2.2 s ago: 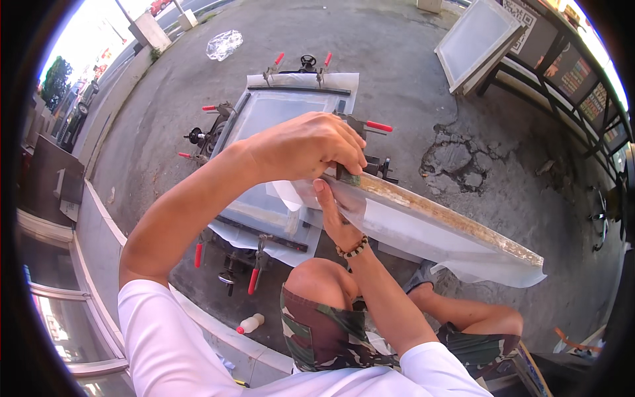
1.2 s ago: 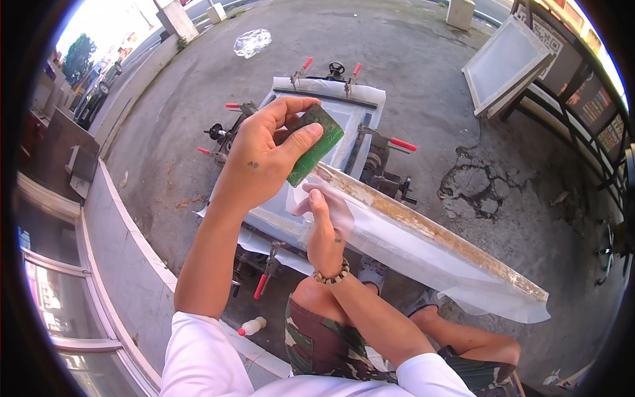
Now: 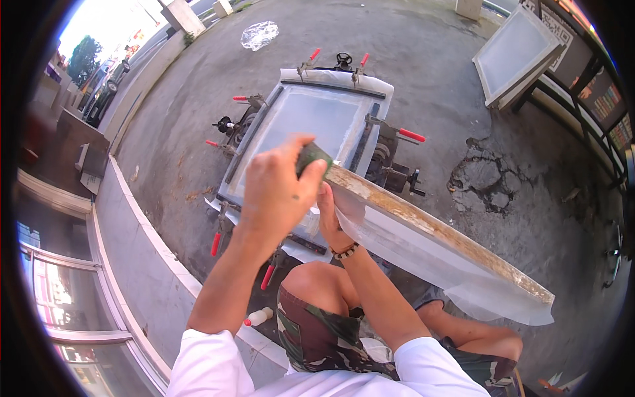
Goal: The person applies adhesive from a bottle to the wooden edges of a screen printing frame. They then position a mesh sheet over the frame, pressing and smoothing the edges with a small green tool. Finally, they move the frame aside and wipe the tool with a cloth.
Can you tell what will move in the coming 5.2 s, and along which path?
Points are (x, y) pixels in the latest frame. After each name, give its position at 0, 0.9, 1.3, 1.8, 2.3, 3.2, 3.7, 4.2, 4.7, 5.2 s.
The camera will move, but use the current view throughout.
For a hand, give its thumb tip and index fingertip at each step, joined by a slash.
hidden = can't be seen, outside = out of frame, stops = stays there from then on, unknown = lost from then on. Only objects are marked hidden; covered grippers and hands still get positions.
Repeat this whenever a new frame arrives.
wooden screen frame with white mesh: (427, 238) (423, 234) (427, 231) (417, 234) (423, 233) (438, 247) (429, 238) (419, 221) (432, 228) (441, 249)
small green squeegee tool: (313, 160) (246, 141) (251, 156) (294, 154) (234, 152) (334, 164) (233, 213) (276, 352) (255, 372) hidden
left hand: (332, 163)/(324, 138) (260, 139)/(251, 119) (263, 143)/(250, 119) (306, 146)/(297, 124) (247, 144)/(236, 129) (349, 163)/(331, 136) (240, 199)/(227, 191) (279, 351)/(271, 341) (230, 332)/(229, 335) (426, 271)/(420, 265)
right hand: (322, 188)/(316, 185) (307, 191)/(308, 182) (316, 169)/(304, 170) (307, 184)/(308, 174) (309, 186)/(303, 180) (321, 196)/(319, 193) (323, 194)/(321, 190) (405, 260)/(408, 261) (443, 288)/(450, 288) (468, 267)/(458, 278)

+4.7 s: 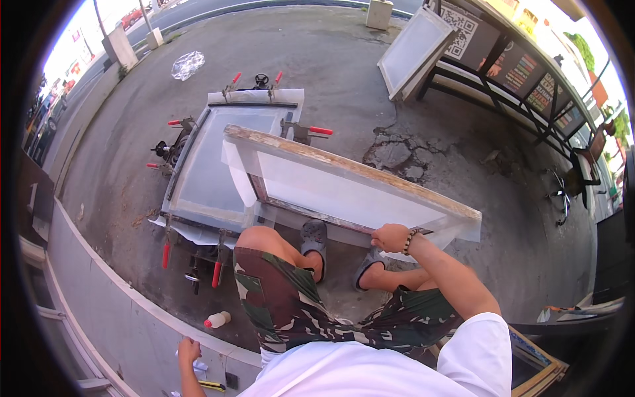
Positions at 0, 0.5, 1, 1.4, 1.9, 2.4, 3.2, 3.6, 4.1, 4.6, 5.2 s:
wooden screen frame with white mesh: (347, 194) (347, 199) (355, 196) (375, 169) (466, 154) (544, 253) (545, 250) (548, 244) (546, 250) (540, 292) (522, 324)
left hand: (196, 342)/(196, 347) (343, 212)/(338, 211) (368, 203)/(373, 183) (384, 159)/(389, 144) (437, 211)/(446, 199) (369, 248)/(379, 236) (357, 258)/(369, 241) (348, 261)/(359, 245) (345, 265)/(358, 246) (341, 262)/(360, 246) (333, 253)/(352, 238)
right hand: (373, 242)/(381, 242) (385, 211)/(380, 223) (449, 213)/(445, 205) (489, 167)/(484, 154) (552, 98)/(547, 90) (582, 245)/(577, 234) (553, 319)/(549, 309) (543, 321)/(543, 318) (546, 334)/(545, 324) (533, 357)/(530, 348) (534, 381)/(526, 393)

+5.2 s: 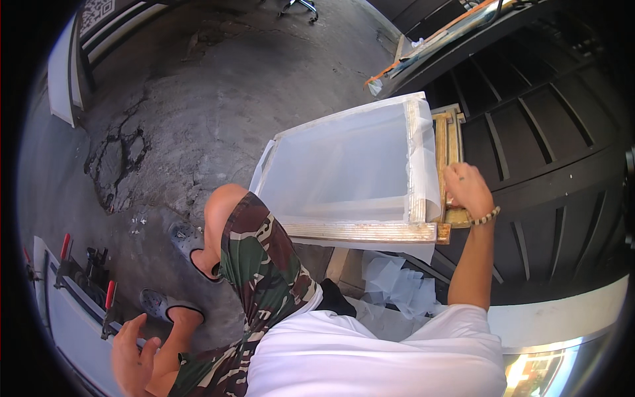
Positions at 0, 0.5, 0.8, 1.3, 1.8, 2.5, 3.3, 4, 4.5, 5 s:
wooden screen frame with white mesh: (345, 174) (349, 148) (335, 148) (332, 160) (332, 160) hidden hidden hidden hidden hidden
left hand: (156, 347)/(142, 320) (154, 334)/(143, 313) (152, 323)/(142, 303) (143, 308)/(137, 300) (94, 283)/(88, 285) (78, 285)/(75, 284) outside (279, 386)/(287, 384) outside outside
right hand: (446, 165)/(451, 177) (377, 97)/(381, 93) (377, 102)/(383, 100) (379, 45)/(383, 58) (89, 153)/(84, 160) (75, 279)/(73, 279) (92, 157)/(99, 160) (81, 197)/(81, 193) (85, 231)/(89, 222) (99, 256)/(95, 244)

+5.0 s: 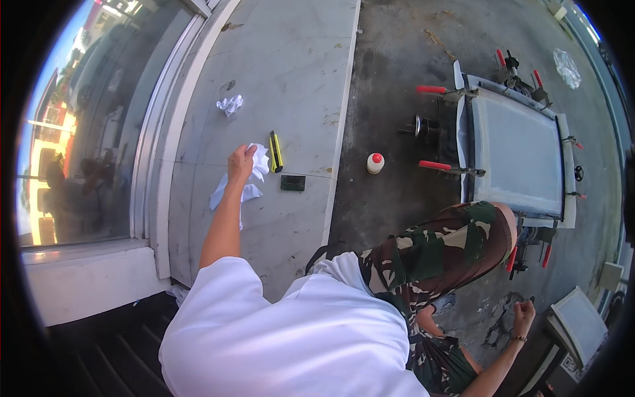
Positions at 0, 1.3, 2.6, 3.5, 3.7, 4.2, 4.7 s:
small green squeegee tool: (293, 183) (293, 183) (293, 183) (322, 172) (508, 196) (551, 324) (533, 318)
white wiping cloth: (257, 161) (281, 200) (279, 203) (319, 145) (494, 128) (553, 310) (554, 317)
left hand: (257, 150)/(250, 151) (287, 158)/(275, 147) (271, 202)/(264, 192) (320, 150)/(315, 137) (486, 153)/(481, 122) (555, 308)/(561, 300) (554, 310)/(560, 308)
right hand: (518, 304)/(520, 310) (514, 310)/(518, 318) (521, 306)/(515, 318) (528, 308)/(525, 314) (519, 301)/(516, 299) (546, 326)/(546, 317) (542, 323)/(542, 314)

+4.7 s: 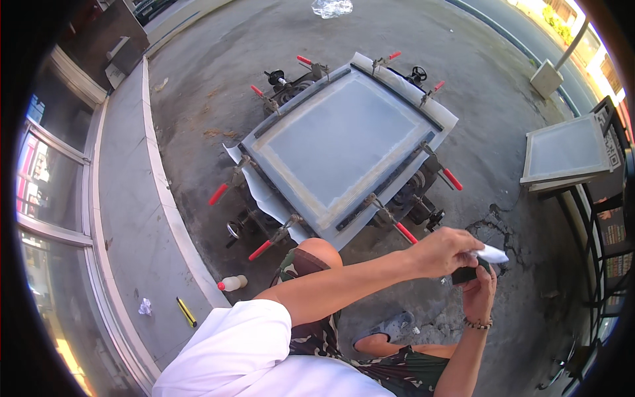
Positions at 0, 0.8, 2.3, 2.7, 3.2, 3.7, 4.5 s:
small green squeegee tool: (468, 272) hidden (452, 278) (456, 286) (455, 287) (455, 278) (454, 286)
white wiping cloth: (488, 255) (487, 279) (466, 238) (456, 268) (449, 294) (447, 290) (447, 273)
left hand: (473, 257)/(483, 245) (474, 285)/(473, 280) (463, 233)/(459, 236) (456, 277)/(461, 266) (439, 293)/(462, 288) (440, 295)/(456, 293) (449, 266)/(462, 260)
right hand: (484, 268)/(477, 257) (493, 268)/(485, 258) (478, 262)/(461, 260) (479, 264)/(464, 262) (476, 271)/(462, 277) (474, 268)/(459, 273) (467, 257)/(461, 259)

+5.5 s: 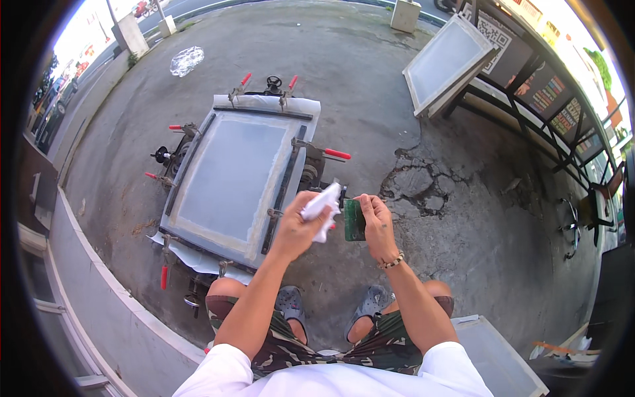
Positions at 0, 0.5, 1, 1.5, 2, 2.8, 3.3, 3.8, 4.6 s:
small green squeegee tool: (354, 219) (348, 236) (356, 219) (351, 245) (357, 220) (357, 234) (367, 252) (365, 261) (366, 269)
white wiping cloth: (323, 206) (338, 213) (345, 235) (347, 229) (364, 240) (330, 213) (355, 236) (349, 239) (360, 248)
left hand: (324, 213)/(323, 205) (333, 217)/(331, 213) (341, 229)/(344, 225) (347, 226)/(355, 213) (358, 241)/(367, 223) (327, 216)/(333, 199) (351, 241)/(355, 217) (354, 247)/(356, 223) (367, 257)/(358, 227)
right hand: (366, 196)/(356, 205) (358, 206)/(352, 221) (372, 202)/(361, 217) (358, 210)/(340, 217) (361, 205)/(339, 222) (373, 205)/(340, 226) (376, 211)/(343, 228) (382, 220)/(345, 244) (380, 225)/(344, 240)

